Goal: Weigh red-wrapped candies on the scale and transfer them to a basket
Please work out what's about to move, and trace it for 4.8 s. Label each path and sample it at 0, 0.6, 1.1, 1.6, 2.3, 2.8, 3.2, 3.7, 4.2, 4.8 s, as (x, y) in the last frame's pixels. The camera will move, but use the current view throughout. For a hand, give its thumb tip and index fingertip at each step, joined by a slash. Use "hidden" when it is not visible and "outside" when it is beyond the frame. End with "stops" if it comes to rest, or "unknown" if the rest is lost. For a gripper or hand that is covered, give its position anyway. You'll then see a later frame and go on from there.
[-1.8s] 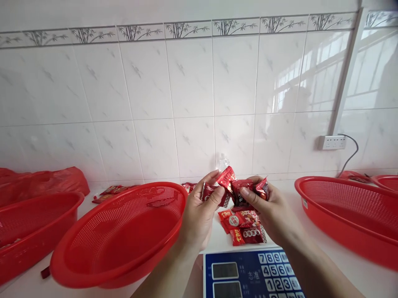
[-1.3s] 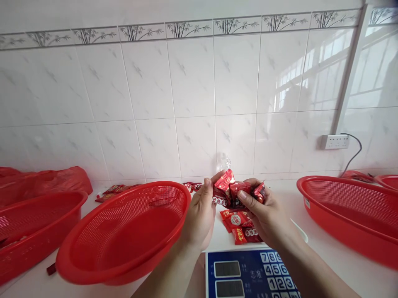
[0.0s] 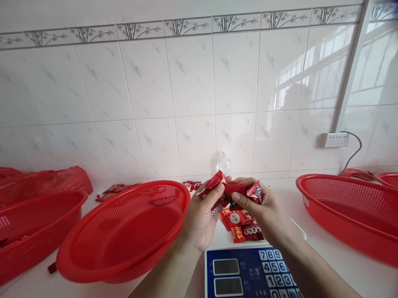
bunch of dark red wrapped candies: (230, 190) (237, 192) (235, 192) (232, 190) (221, 187) (233, 192) (230, 190) (232, 192) (228, 190) (233, 194)
left hand: (224, 184)/(227, 178) (238, 196)/(240, 188) (242, 198)/(239, 187) (236, 195)/(232, 185) (228, 188)/(225, 180) (236, 196)/(232, 187) (235, 194)/(232, 185) (236, 196)/(233, 187) (234, 192)/(230, 186) (236, 195)/(240, 189)
right hand: (235, 193)/(235, 188) (244, 189)/(246, 182) (237, 192)/(240, 187) (245, 183)/(244, 175) (258, 172)/(250, 163) (256, 174)/(245, 165) (256, 173)/(247, 172) (253, 177)/(246, 168) (238, 194)/(235, 181) (246, 193)/(243, 185)

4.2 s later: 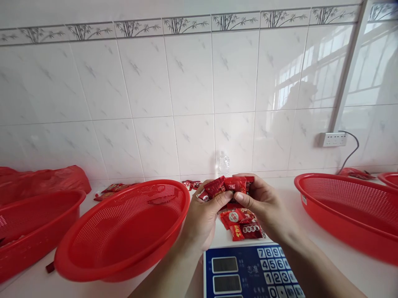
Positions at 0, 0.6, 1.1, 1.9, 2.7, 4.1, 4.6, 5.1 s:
bunch of dark red wrapped candies: (226, 189) (231, 193) (230, 190) (232, 196) (233, 197) (227, 196) (219, 191) (221, 189)
left hand: (232, 190)/(228, 184) (234, 193)/(238, 188) (229, 188)/(231, 185) (232, 193)/(232, 189) (243, 202)/(238, 192) (240, 203)/(232, 191) (231, 192)/(220, 186) (228, 188)/(220, 182)
right hand: (236, 193)/(234, 179) (244, 192)/(241, 183) (240, 191)/(240, 172) (247, 186)/(233, 172) (244, 182)/(240, 191) (232, 199)/(229, 169) (229, 196)/(227, 190) (235, 190)/(231, 186)

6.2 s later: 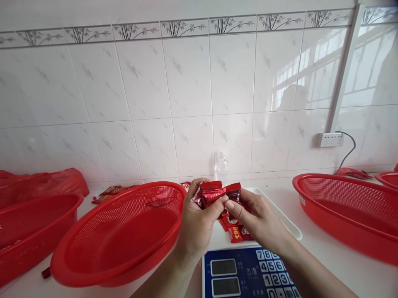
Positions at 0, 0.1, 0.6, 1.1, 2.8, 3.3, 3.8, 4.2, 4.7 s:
bunch of dark red wrapped candies: (218, 194) (219, 194) (218, 195) (223, 196) (227, 200) (227, 198) (227, 200) (208, 193) (214, 191)
left hand: (226, 197)/(213, 189) (227, 198)/(214, 190) (227, 195)/(215, 189) (224, 188)/(224, 185) (235, 203)/(224, 188) (236, 203)/(225, 191) (234, 197)/(230, 190) (212, 185)/(213, 179) (220, 185)/(215, 182)
right hand: (224, 203)/(228, 212) (225, 204)/(229, 213) (231, 193)/(229, 204) (242, 184)/(234, 189) unknown

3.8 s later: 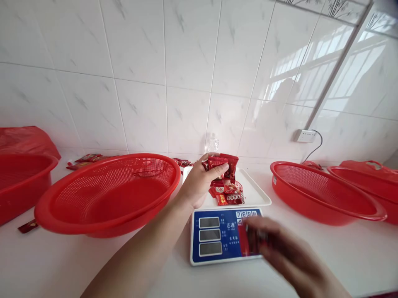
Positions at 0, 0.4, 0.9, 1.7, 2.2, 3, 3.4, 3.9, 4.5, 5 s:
bunch of dark red wrapped candies: (222, 168) (205, 161) (210, 161) (217, 163) (213, 169) (213, 166) (216, 164) (224, 162) (220, 168) (223, 167)
left hand: (229, 165)/(224, 160) (211, 153)/(211, 150) (216, 156)/(211, 154) (214, 153)/(213, 151) (206, 148)/(213, 150) (203, 148)/(214, 154) (213, 151)/(219, 150) (204, 149)/(214, 153) (217, 154)/(220, 158) (227, 163)/(224, 159)

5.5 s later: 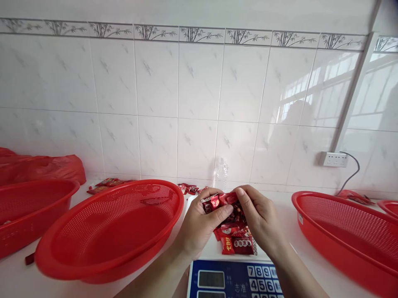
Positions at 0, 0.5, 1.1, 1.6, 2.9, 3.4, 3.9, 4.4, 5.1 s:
bunch of dark red wrapped candies: (225, 206) (221, 206) (222, 206) (227, 211) (343, 207) outside (387, 259) stops
left hand: (232, 206)/(227, 200) (225, 201)/(224, 200) (230, 205)/(227, 199) (236, 205)/(238, 189) (205, 181)/(212, 172) (207, 182)/(214, 173) (205, 185)/(214, 174) (207, 187)/(215, 175) (206, 190)/(216, 177)
right hand: (237, 191)/(232, 203) (232, 195)/(228, 201) (230, 197)/(228, 201) (230, 200)/(232, 206) (354, 194)/(355, 201) (393, 217)/(391, 217) (263, 227)/(260, 218) (237, 239)/(231, 224) (308, 207)/(307, 206)

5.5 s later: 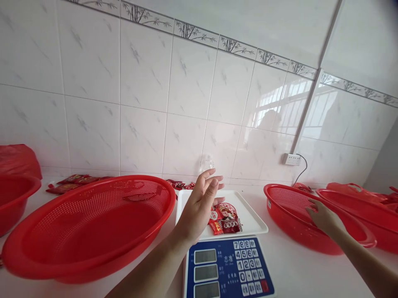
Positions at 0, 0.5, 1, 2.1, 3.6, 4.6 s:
bunch of red and white patterned candies: (225, 219) (225, 219) (225, 219) (229, 210) (235, 214) (233, 217)
left hand: (214, 179)/(217, 172) (214, 180)/(217, 172) (230, 197)/(227, 184) (230, 201)/(230, 194) (234, 220)/(228, 207) (233, 208)/(224, 205)
right hand: (305, 204)/(303, 200) (230, 218)/(227, 205) (231, 214)/(227, 205) (242, 215)/(233, 209) (241, 221)/(236, 209) (241, 222)/(234, 215)

